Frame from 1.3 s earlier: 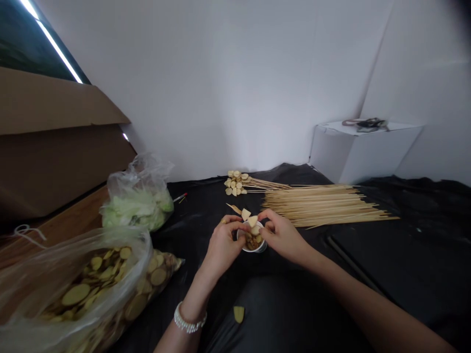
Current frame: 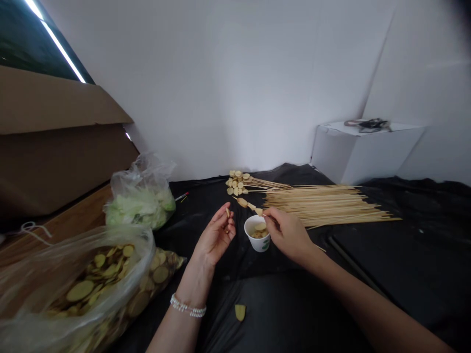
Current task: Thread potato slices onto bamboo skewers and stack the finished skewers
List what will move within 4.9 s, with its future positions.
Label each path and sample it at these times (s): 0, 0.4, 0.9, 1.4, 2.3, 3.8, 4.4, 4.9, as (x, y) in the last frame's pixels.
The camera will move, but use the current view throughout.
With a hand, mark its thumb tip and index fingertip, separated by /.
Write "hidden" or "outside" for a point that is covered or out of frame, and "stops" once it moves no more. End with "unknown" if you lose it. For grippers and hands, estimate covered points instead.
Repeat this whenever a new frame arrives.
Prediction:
left hand: (229, 215)/(228, 204) (230, 214)/(231, 207) (229, 217)/(230, 208) (223, 214)/(222, 206) stops

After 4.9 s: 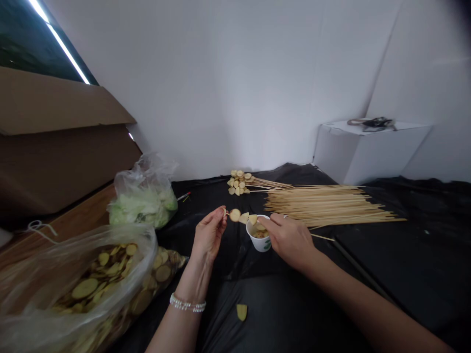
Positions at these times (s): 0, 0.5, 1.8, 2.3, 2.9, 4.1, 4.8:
bamboo skewer with potato slices: (258, 221) (259, 219) (257, 221) (258, 221) (257, 222) (250, 217) (271, 192)
small potato slice: (224, 210) (226, 211) (224, 210) (226, 211) (227, 213) (213, 209) (246, 175)
left hand: (224, 211)/(223, 208) (225, 211)/(225, 208) (223, 213)/(224, 208) (225, 211)/(226, 209) (229, 212)/(228, 211) (227, 211)/(223, 207) (251, 224)/(252, 220)
right hand: (270, 228)/(260, 221) (270, 226)/(260, 220) (269, 227)/(259, 221) (269, 228)/(260, 222) (269, 229)/(260, 224) (270, 224)/(262, 221) (280, 200)/(276, 201)

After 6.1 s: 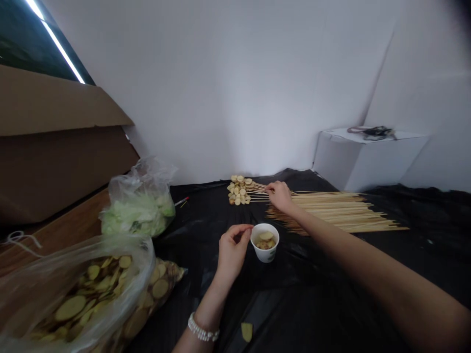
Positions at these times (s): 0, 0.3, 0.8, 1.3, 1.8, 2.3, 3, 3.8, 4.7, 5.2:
left hand: (251, 230)/(254, 228) (251, 229)/(253, 225) (243, 225)/(250, 226) (230, 219)/(236, 218) (232, 219)/(237, 218) (237, 221)/(243, 220) (238, 222)/(244, 222) (239, 222)/(245, 223) (247, 227)/(253, 227) (254, 248)/(264, 245)
right hand: (270, 189)/(266, 191) (271, 203)/(268, 207) (268, 228)/(266, 235) (269, 226)/(263, 228) (270, 227)/(267, 234) (269, 198)/(267, 200) (260, 191)/(259, 192) (261, 190)/(262, 192) (266, 264)/(258, 230) (259, 261)/(256, 237)

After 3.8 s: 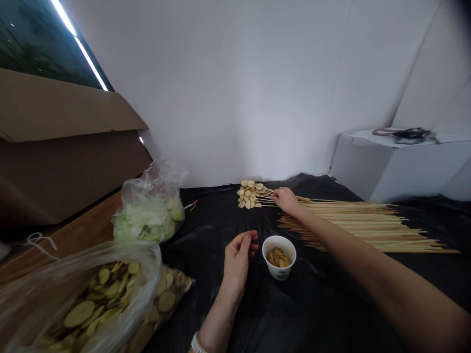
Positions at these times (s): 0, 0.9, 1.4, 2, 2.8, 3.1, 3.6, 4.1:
round potato slice: hidden hidden hidden hidden (274, 251) (274, 255) (273, 256) (264, 245)
left hand: (252, 233)/(257, 233) (261, 239)/(267, 239) (269, 265)/(281, 263) (275, 261)/(277, 248) (269, 248)/(269, 247) (272, 252)/(277, 249) (268, 250)/(272, 251) (258, 240)/(259, 236)
right hand: (273, 196)/(274, 198) (283, 284)/(273, 243) (274, 280)/(270, 251) (286, 265)/(277, 240) (275, 270)/(279, 233) (273, 276)/(274, 237) (274, 278)/(273, 237) (299, 236)/(294, 229)

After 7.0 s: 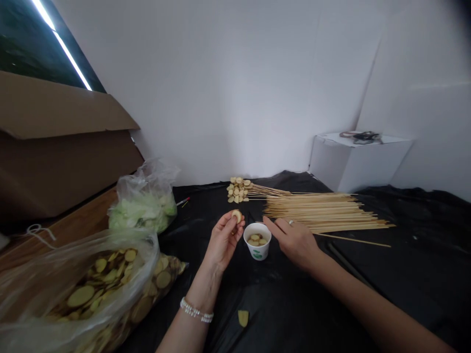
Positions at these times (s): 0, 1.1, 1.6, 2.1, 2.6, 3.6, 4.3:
bare bamboo skewer: (318, 234) (302, 236) (303, 236) (307, 235) (304, 237) (303, 238) (302, 242)
right hand: (278, 230)/(264, 219) (258, 226)/(249, 217) (259, 226)/(251, 217) (262, 226)/(251, 218) (260, 228)/(252, 219) (261, 228)/(258, 233) (257, 228)/(258, 232)

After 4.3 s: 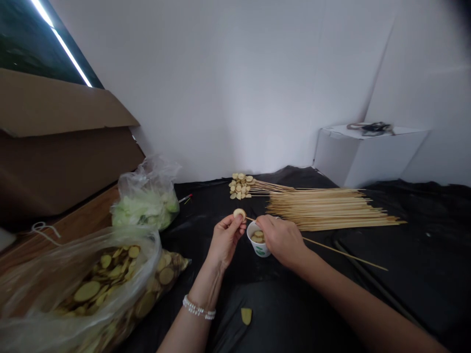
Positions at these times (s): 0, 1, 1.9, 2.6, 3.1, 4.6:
left hand: (243, 217)/(244, 217) (237, 214)/(238, 214) (236, 212)/(241, 212) (232, 213)/(233, 211) (232, 213)/(234, 212) (234, 215)/(237, 213)

